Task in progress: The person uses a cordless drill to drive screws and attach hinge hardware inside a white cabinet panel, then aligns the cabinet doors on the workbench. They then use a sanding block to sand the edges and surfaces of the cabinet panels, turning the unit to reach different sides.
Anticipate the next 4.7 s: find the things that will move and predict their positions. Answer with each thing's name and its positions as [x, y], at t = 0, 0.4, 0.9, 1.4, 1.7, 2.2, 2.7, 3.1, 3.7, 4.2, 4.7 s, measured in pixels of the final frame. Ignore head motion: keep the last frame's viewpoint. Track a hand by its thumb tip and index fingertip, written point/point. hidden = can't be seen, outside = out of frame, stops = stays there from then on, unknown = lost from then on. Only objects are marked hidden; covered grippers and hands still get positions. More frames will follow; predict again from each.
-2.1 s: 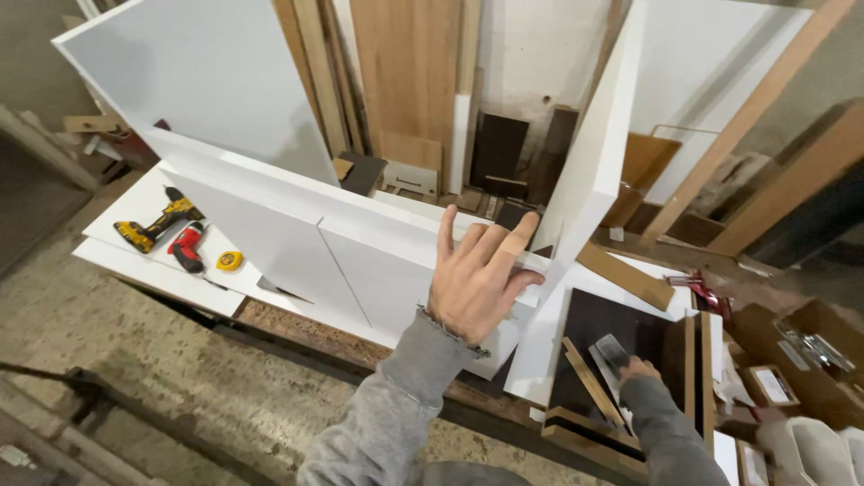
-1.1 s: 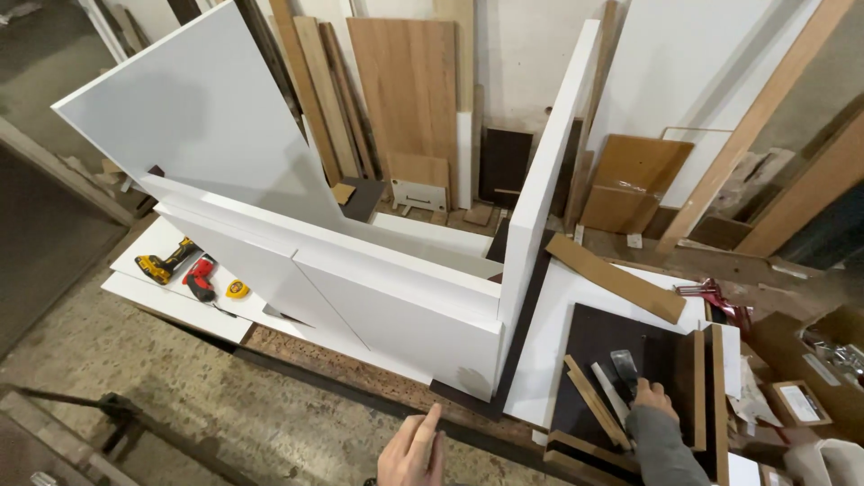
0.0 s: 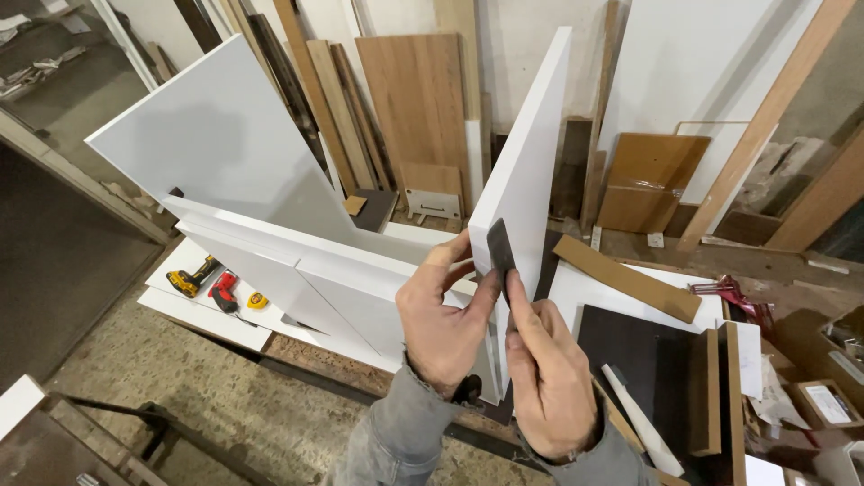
metal putty knife with wooden handle: [505, 267] [500, 259] [500, 253] [513, 232] [520, 216] [520, 224] [532, 181] [560, 137] [559, 105] [552, 120] [568, 114]
left hand: [493, 270]/[475, 224] [490, 265]/[471, 225] [489, 268]/[469, 231] [493, 268]/[473, 234] [494, 268]/[473, 234] [493, 266]/[474, 237] [490, 266]/[471, 238] [489, 268]/[469, 236] [487, 271]/[469, 244] [485, 270]/[466, 242] [497, 268]/[475, 245]
right hand: [519, 338]/[515, 273] [512, 334]/[511, 272] [516, 330]/[513, 266] [528, 308]/[524, 242] [534, 288]/[531, 221] [537, 290]/[533, 223] [546, 238]/[542, 178] [561, 199]/[564, 140] [567, 161]/[562, 109] [565, 169]/[557, 121] [583, 164]/[573, 119]

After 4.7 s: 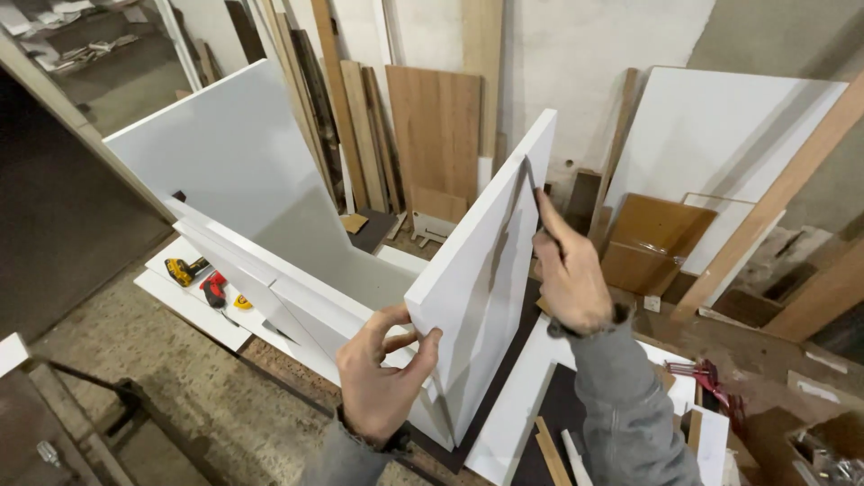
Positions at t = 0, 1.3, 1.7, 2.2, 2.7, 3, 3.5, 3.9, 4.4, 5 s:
metal putty knife with wooden handle: [535, 189] [560, 171] [571, 150] [580, 170] [546, 199] [543, 200] [572, 159] [527, 330] [493, 374] [510, 311]
left hand: [435, 332]/[418, 305] [441, 340]/[424, 312] [437, 343]/[421, 315] [442, 341]/[429, 314] [443, 338]/[429, 311] [441, 338]/[424, 311] [442, 336]/[428, 310] [442, 335]/[429, 301] [389, 445]/[373, 415] outside/[372, 469]
right hand: [542, 239]/[540, 193] [568, 212]/[565, 165] [576, 193]/[574, 149] [577, 213]/[584, 169] [550, 241]/[552, 199] [553, 239]/[553, 194] [578, 198]/[584, 161] [537, 365]/[539, 322] [501, 402]/[498, 368] [516, 353]/[517, 316]

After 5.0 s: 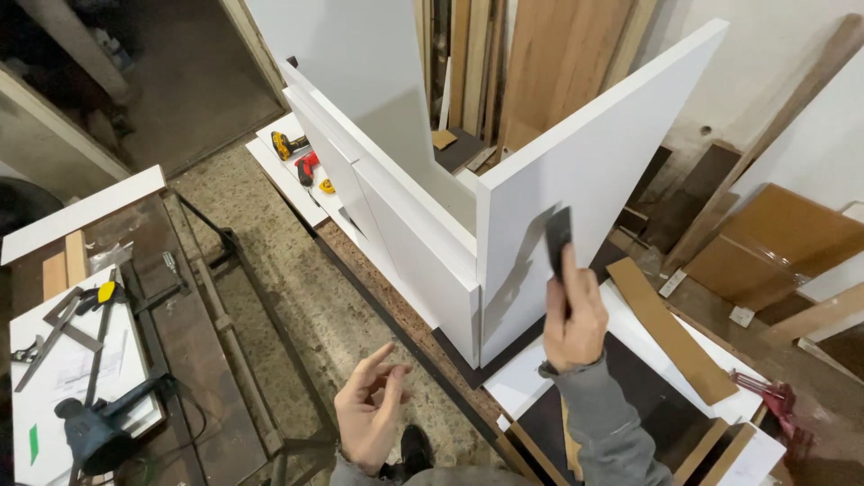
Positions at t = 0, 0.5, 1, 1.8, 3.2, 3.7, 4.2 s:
metal putty knife with wooden handle: [559, 244] [604, 346] [628, 409] [634, 420] [498, 346] [499, 334] [496, 331]
left hand: [395, 370]/[387, 345] [410, 380]/[402, 352] [423, 390]/[415, 361] [411, 427]/[405, 399] [496, 361]/[491, 363] [496, 353]/[489, 357] [498, 347]/[491, 351]
right hand: [551, 287]/[565, 250] [602, 360]/[619, 343] [619, 426]/[641, 413] [626, 437]/[657, 424] [502, 374]/[498, 342] [502, 369]/[496, 335] [506, 368]/[496, 329]

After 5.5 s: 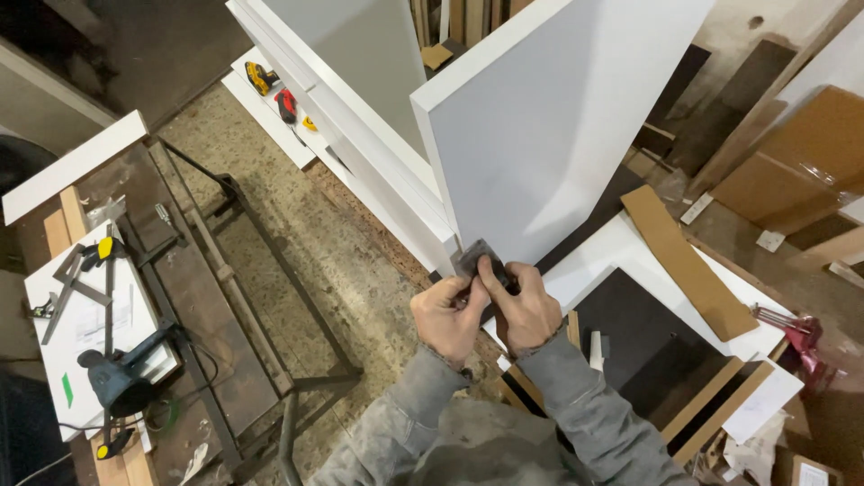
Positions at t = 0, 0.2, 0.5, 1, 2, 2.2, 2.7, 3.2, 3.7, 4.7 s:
metal putty knife with wooden handle: [483, 263] [487, 264] [487, 263] [488, 267] [477, 236] [473, 200] [567, 119] [467, 304] [606, 322] [574, 414]
left hand: [481, 280]/[475, 288] [481, 280]/[476, 284] [481, 279]/[476, 282] [481, 276]/[478, 281] [477, 254]/[472, 255] [475, 227]/[471, 229] [446, 208]/[447, 188] [476, 278]/[474, 266] [474, 404]/[473, 410] outside
right hand: [500, 298]/[483, 262] [501, 298]/[483, 263] [502, 297]/[483, 261] [504, 294]/[484, 259] [494, 271]/[479, 233] [489, 246]/[478, 201] [547, 177]/[573, 118] [511, 309]/[515, 282] [611, 337]/[626, 310] outside/[438, 460]

